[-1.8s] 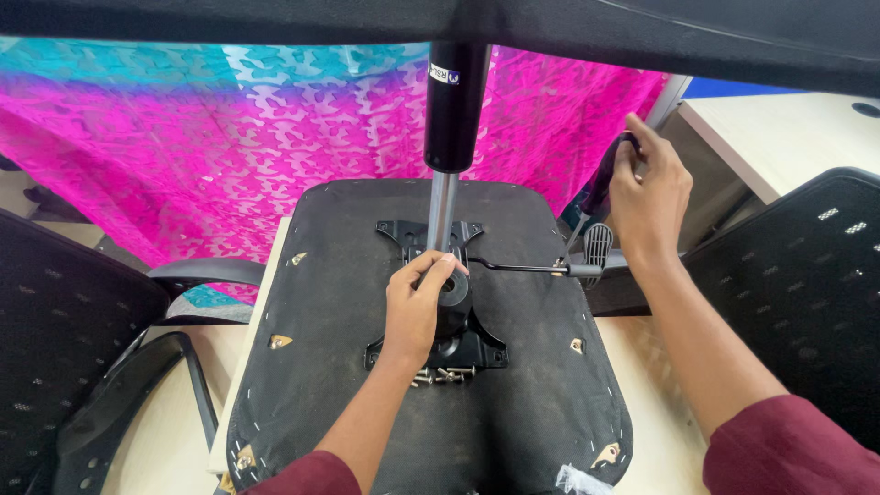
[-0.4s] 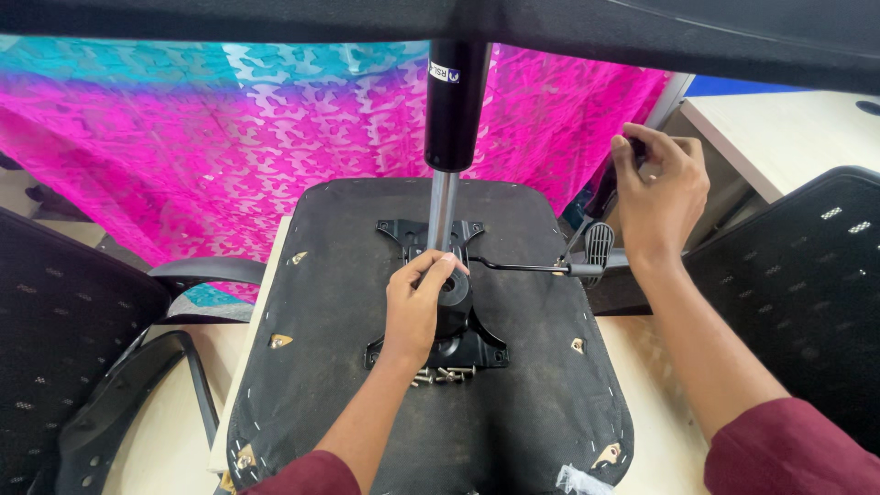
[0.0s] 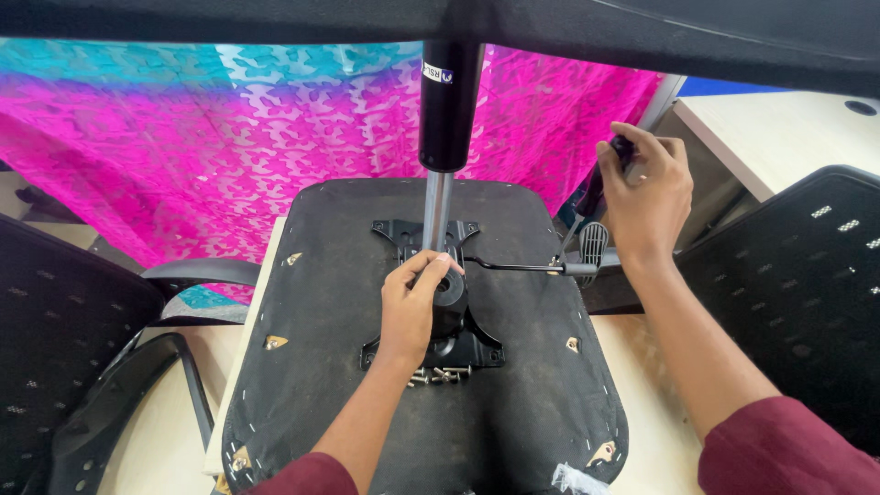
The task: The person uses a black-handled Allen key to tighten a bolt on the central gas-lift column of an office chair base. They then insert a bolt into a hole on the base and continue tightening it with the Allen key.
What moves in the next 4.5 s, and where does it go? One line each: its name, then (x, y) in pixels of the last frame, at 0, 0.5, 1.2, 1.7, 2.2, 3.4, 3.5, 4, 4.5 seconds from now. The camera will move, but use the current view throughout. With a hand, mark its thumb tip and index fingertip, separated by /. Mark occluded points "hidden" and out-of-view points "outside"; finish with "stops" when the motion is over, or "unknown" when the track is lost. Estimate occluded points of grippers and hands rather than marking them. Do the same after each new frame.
right hand: (605, 155)/(619, 133) (625, 148)/(649, 112) (605, 146)/(614, 119) (611, 142)/(619, 114) (592, 150)/(618, 125) (554, 244)/(559, 234) (559, 247)/(559, 239) (555, 255)/(558, 252) (557, 256)/(559, 252)

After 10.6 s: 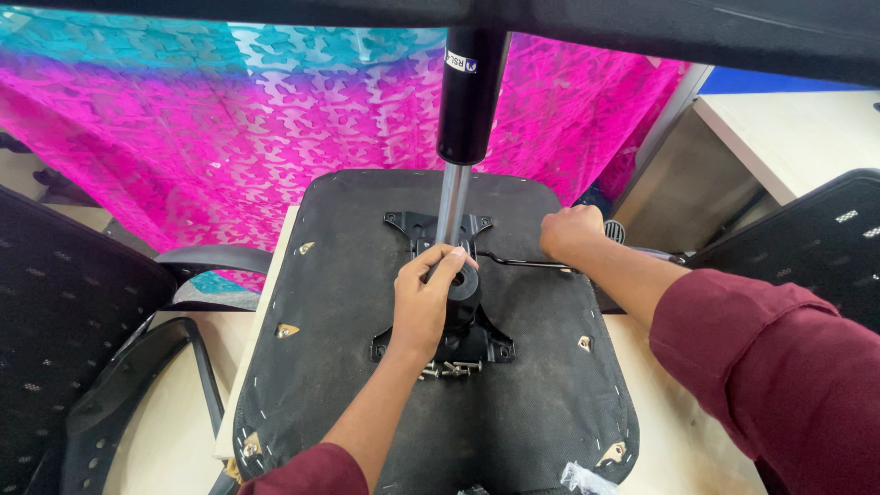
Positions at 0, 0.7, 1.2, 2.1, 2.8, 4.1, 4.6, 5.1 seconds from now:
black-handled Allen key driver: hidden (534, 350) (514, 350) (238, 349) (241, 369) (212, 370) (231, 366) (162, 366)
left hand: (457, 252)/(470, 272) (457, 256)/(470, 266) (436, 279)/(436, 255) (267, 414)/(252, 397) (255, 454)/(241, 440) (259, 449)/(200, 418) (257, 449)/(232, 441) (246, 448)/(229, 444)
right hand: (555, 239)/(560, 234) (485, 365)/(489, 358) (493, 373)/(500, 355) (167, 343)/(163, 294) (188, 360)/(189, 309) (161, 374)/(169, 306) (177, 347)/(221, 294) (106, 385)/(97, 304)

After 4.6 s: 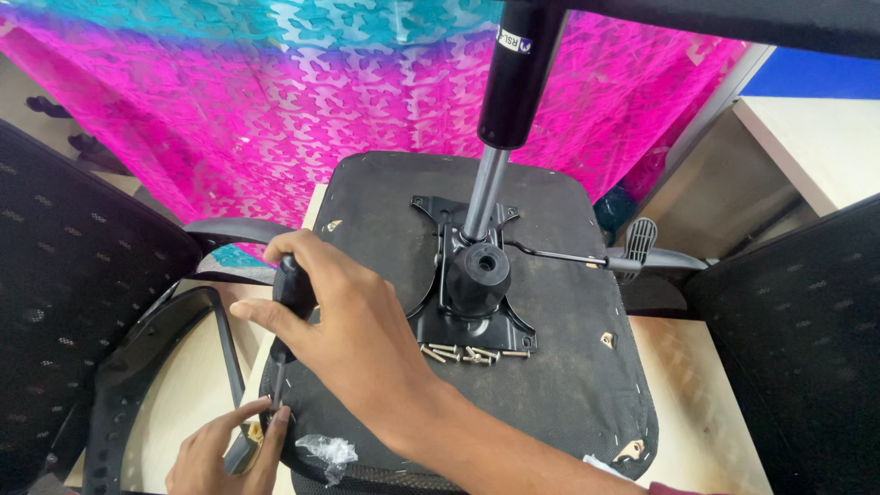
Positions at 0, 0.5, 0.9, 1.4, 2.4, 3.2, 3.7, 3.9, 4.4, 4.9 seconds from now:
black-handled Allen key driver: (285, 334) (223, 329) (212, 325) (249, 335) (250, 345) (270, 335) (276, 333) (279, 332) (276, 328) (267, 335)
silver bolt: (275, 410) (267, 409) (271, 409) (283, 410) (282, 415) (289, 416) (291, 416) (295, 418) (292, 419) (286, 415)
left hand: (286, 419)/(262, 409) (275, 417)/(259, 412) (274, 424)/(254, 410) (273, 400)/(258, 376) (266, 358)/(234, 335) (283, 347)/(248, 297) (291, 347)/(252, 295) (268, 335)/(258, 288) (277, 347)/(253, 303) (279, 352)/(233, 293)
right hand: (237, 311)/(275, 262) (172, 344)/(162, 262) (187, 339)/(182, 281) (222, 304)/(194, 247) (232, 340)/(217, 287) (261, 324)/(247, 269) (259, 319)/(242, 259) (261, 295)/(246, 231) (248, 317)/(235, 234) (253, 335)/(242, 261)

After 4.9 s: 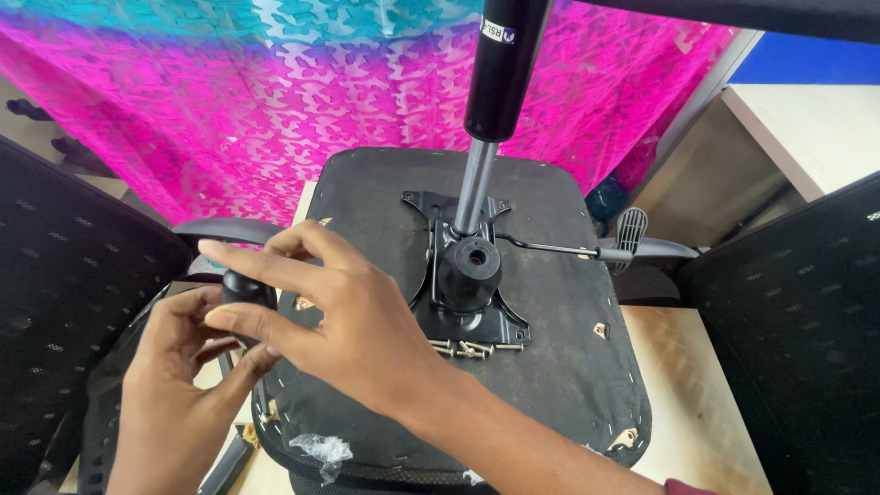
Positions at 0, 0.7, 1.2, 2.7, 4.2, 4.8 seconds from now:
black-handled Allen key driver: (254, 330) (253, 327) (251, 332) (272, 327) (256, 324) (254, 329)
left hand: (269, 347)/(221, 291) (258, 348)/(233, 300) (271, 345)/(222, 297) (272, 340)/(244, 291) (263, 346)/(250, 292) (274, 338)/(224, 292)
right hand: (238, 329)/(224, 256) (227, 295)/(217, 231) (233, 336)/(220, 266) (236, 298)/(235, 214) (236, 278)/(219, 202) (239, 338)/(226, 262)

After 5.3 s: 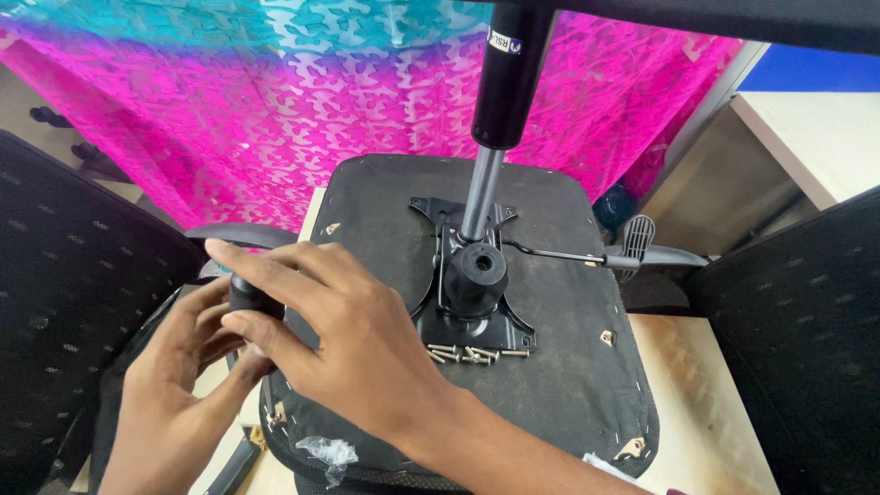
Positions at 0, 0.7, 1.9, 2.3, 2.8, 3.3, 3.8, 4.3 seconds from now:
left hand: (261, 358)/(236, 297) (276, 345)/(237, 293) (268, 346)/(240, 299) (260, 355)/(240, 296) (270, 350)/(233, 302) (258, 356)/(251, 305) stops
right hand: (232, 327)/(215, 237) (217, 343)/(214, 247) (222, 326)/(221, 227) (240, 308)/(238, 230) (246, 339)/(242, 276) (220, 316)/(207, 217) (246, 318)/(228, 224) (231, 320)/(207, 240)

